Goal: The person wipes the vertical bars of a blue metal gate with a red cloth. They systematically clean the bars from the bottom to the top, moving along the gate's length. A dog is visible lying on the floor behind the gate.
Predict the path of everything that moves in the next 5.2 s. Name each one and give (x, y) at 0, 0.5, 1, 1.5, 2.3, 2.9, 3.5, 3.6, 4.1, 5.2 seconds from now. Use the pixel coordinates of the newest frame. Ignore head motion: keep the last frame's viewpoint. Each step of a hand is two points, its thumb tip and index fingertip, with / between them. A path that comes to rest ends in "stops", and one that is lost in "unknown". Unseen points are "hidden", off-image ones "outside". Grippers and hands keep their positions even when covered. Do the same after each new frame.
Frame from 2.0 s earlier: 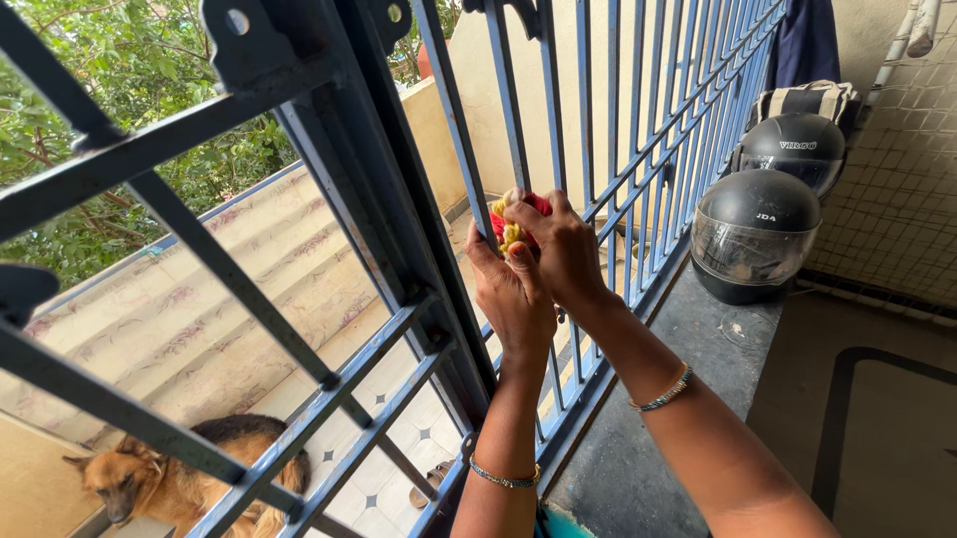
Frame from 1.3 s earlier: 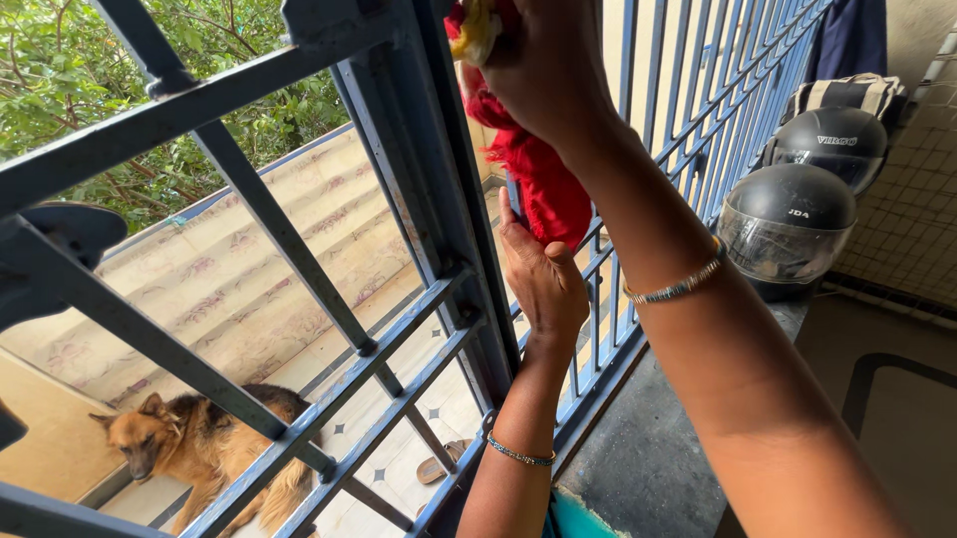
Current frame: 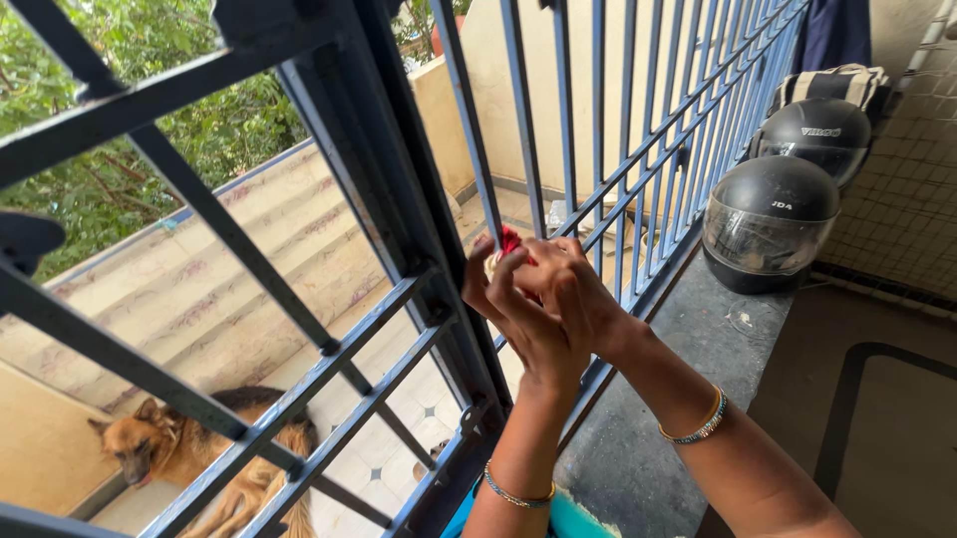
red and yellow cloth: (508, 251) (544, 265) (556, 256) (586, 230) (582, 239) (580, 252) (588, 254) (624, 230) (608, 219) (613, 238)
left hand: (568, 275)/(521, 254) (508, 209)/(491, 195) (508, 210)/(508, 198) (517, 206)/(515, 208) (528, 202)/(514, 206) (537, 207)/(506, 197) (541, 220)/(468, 199) (541, 217)/(468, 199) (608, 190)/(565, 156) (564, 173)/(564, 190)
right hand: (505, 293)/(506, 275) (546, 288)/(536, 275) (553, 270)/(557, 256) (583, 228)/(585, 214) (579, 255)/(578, 241) (573, 277)/(559, 250) (586, 272)/(583, 260) (613, 247)/(613, 231) (597, 264)/(591, 225) (607, 251)/(609, 224)

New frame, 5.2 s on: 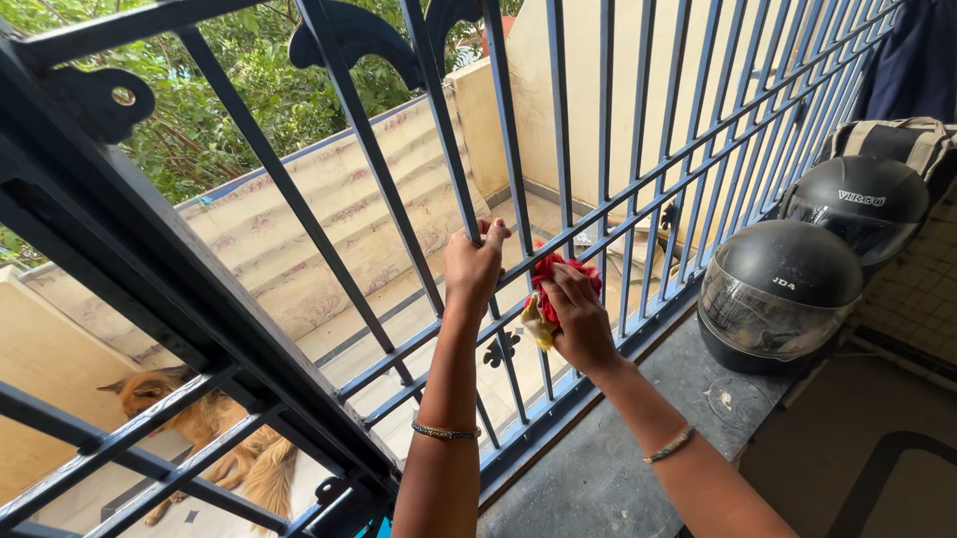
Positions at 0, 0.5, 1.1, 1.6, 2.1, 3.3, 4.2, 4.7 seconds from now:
red and yellow cloth: (556, 291) (555, 303) (538, 306) (569, 307) (598, 273) (616, 265) (609, 253) (619, 218)
left hand: (501, 221)/(504, 236) (508, 222)/(501, 233) (504, 224)/(496, 233) (505, 228)/(473, 216) (508, 236)/(454, 214) (573, 182)/(538, 151) (565, 184)/(553, 186) (565, 180)/(556, 187)
right hand: (550, 303)/(551, 276) (529, 313)/(539, 278) (528, 331)/(526, 299) (570, 291)/(574, 269) (590, 265)/(588, 233) (611, 238)/(619, 220) (586, 229)/(593, 201) (620, 201)/(617, 181)

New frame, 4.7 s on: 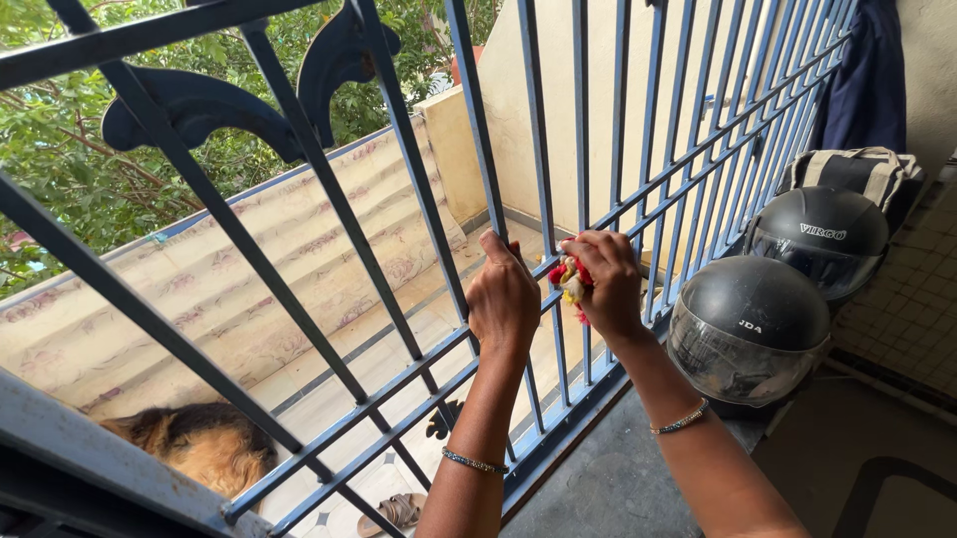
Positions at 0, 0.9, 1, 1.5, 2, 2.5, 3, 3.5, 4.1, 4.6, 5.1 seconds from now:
red and yellow cloth: (571, 279) (525, 118) (530, 141) (538, 228) (547, 243) (442, 77) (463, 144) (493, 252) (509, 251) (607, 121) (549, 25)
left hand: (510, 242)/(502, 248) (512, 248)/(504, 256) (512, 249)/(504, 254) (534, 269)/(491, 230) (458, 242)/(427, 218) (461, 254)/(444, 233) (457, 253)/(441, 236) (462, 248)/(444, 238) (471, 249)/(448, 237) (522, 266)/(507, 242) (511, 229)/(484, 207)
right hand: (573, 260)/(569, 240) (499, 52)/(515, 22) (500, 83)/(517, 66) (526, 229)/(530, 209) (534, 261)/(530, 224) (458, 56)/(461, 33) (450, 136)/(479, 95) (473, 263)/(493, 237) (504, 294)/(497, 268) (588, 111)/(629, 69) (539, 11)/outside

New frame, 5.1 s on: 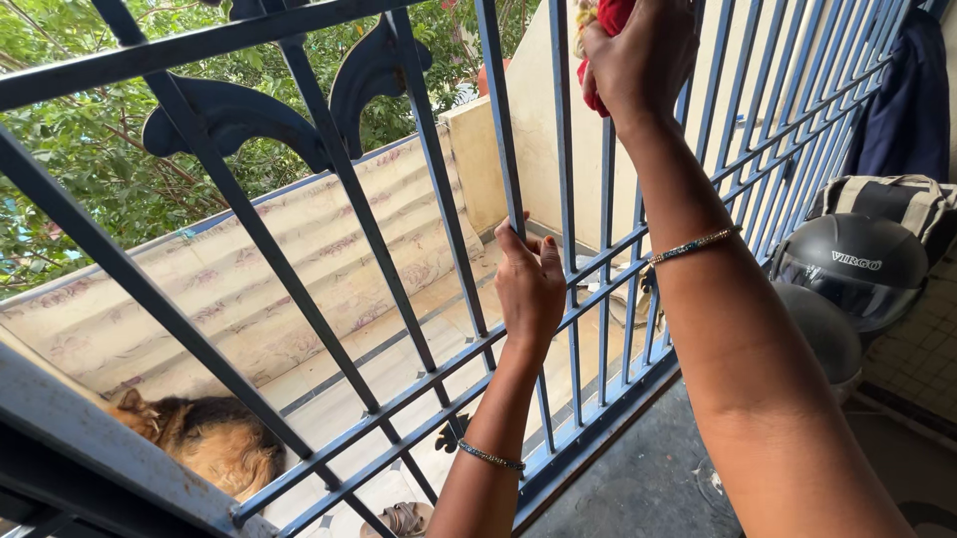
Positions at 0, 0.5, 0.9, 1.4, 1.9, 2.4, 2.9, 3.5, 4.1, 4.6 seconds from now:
red and yellow cloth: (601, 37) (613, 124) (614, 182) (614, 216) (617, 218) (624, 217) (649, 184) (625, 31) (637, 162) (645, 207)
left hand: (546, 238)/(520, 214) (550, 232)/(534, 214) (554, 229)/(542, 223) (550, 237)/(547, 236) (549, 235)/(530, 223) (548, 228)/(527, 218) (526, 230)/(501, 224) (587, 198)/(560, 167) (586, 205)/(584, 212) (582, 213)/(581, 224)
right hand: (592, 23)/outside (601, 128)/(642, 103) (599, 192)/(637, 161) (600, 233)/(632, 198) (602, 230)/(636, 203) (612, 233)/(643, 200) (635, 185)/(660, 156) (604, 31)/outside (622, 164)/(668, 135) (639, 225)/(669, 186)

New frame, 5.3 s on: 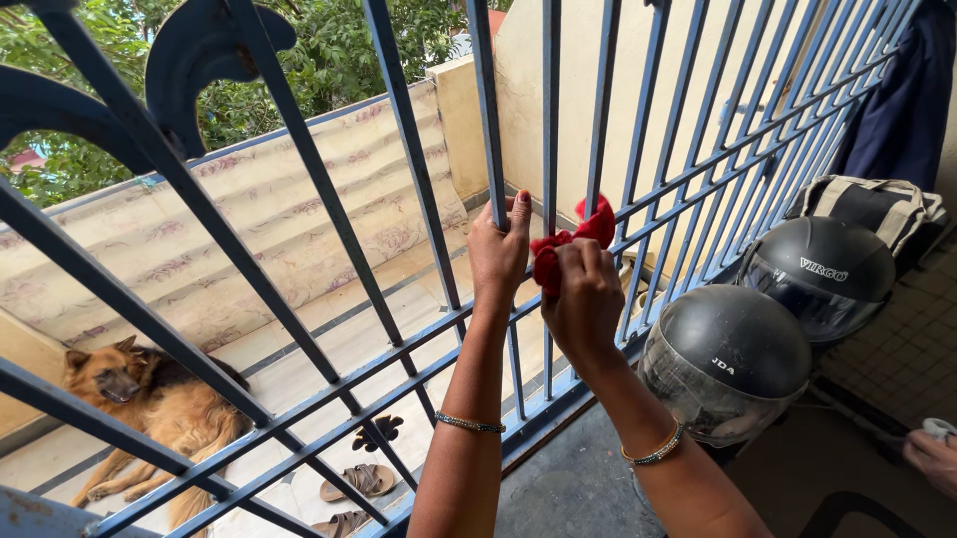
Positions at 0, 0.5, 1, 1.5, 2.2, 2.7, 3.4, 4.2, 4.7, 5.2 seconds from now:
red and yellow cloth: (570, 244) (564, 251) (585, 239) (549, 258) (673, 153) (621, 89) (621, 196) (631, 215) (637, 195) (629, 199)
left hand: (525, 194)/(526, 213) (516, 188)/(513, 209) (516, 187)/(509, 213) (503, 192)/(505, 220) (488, 201)/(497, 223) (489, 205)/(487, 215) (492, 215)/(483, 221) (514, 222)/(478, 193) (591, 209)/(577, 170) (569, 144)/(565, 150)
right hand: (549, 272)/(560, 251) (540, 272)/(553, 249) (579, 252)/(588, 225) (545, 276)/(544, 261) (647, 154)/(682, 123) (607, 87)/(631, 56) (608, 224)/(613, 178) (607, 236)/(617, 211) (619, 225)/(626, 199) (621, 226)/(629, 199)

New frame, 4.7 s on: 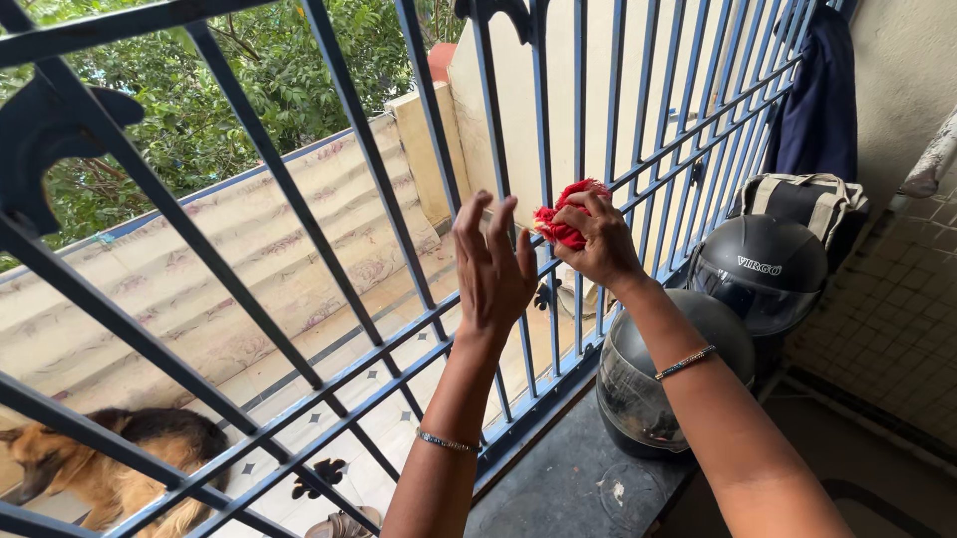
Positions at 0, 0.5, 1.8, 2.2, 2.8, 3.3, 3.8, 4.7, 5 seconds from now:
red and yellow cloth: (568, 215) (563, 219) (567, 74) (572, 150) (591, 195) (619, 181) (618, 184) (594, 197) (643, 44)
left hand: (518, 231)/(496, 198) (499, 175)/(498, 180) (512, 184)/(527, 206) stops
right hand: (556, 243)/(559, 219) (559, 244)/(562, 219) (563, 85)/(563, 64) (566, 166)/(567, 143) (582, 215)/(580, 193) (612, 194)/(614, 176) (609, 206)/(607, 180) (599, 206)/(593, 180) (625, 57)/(664, 20)

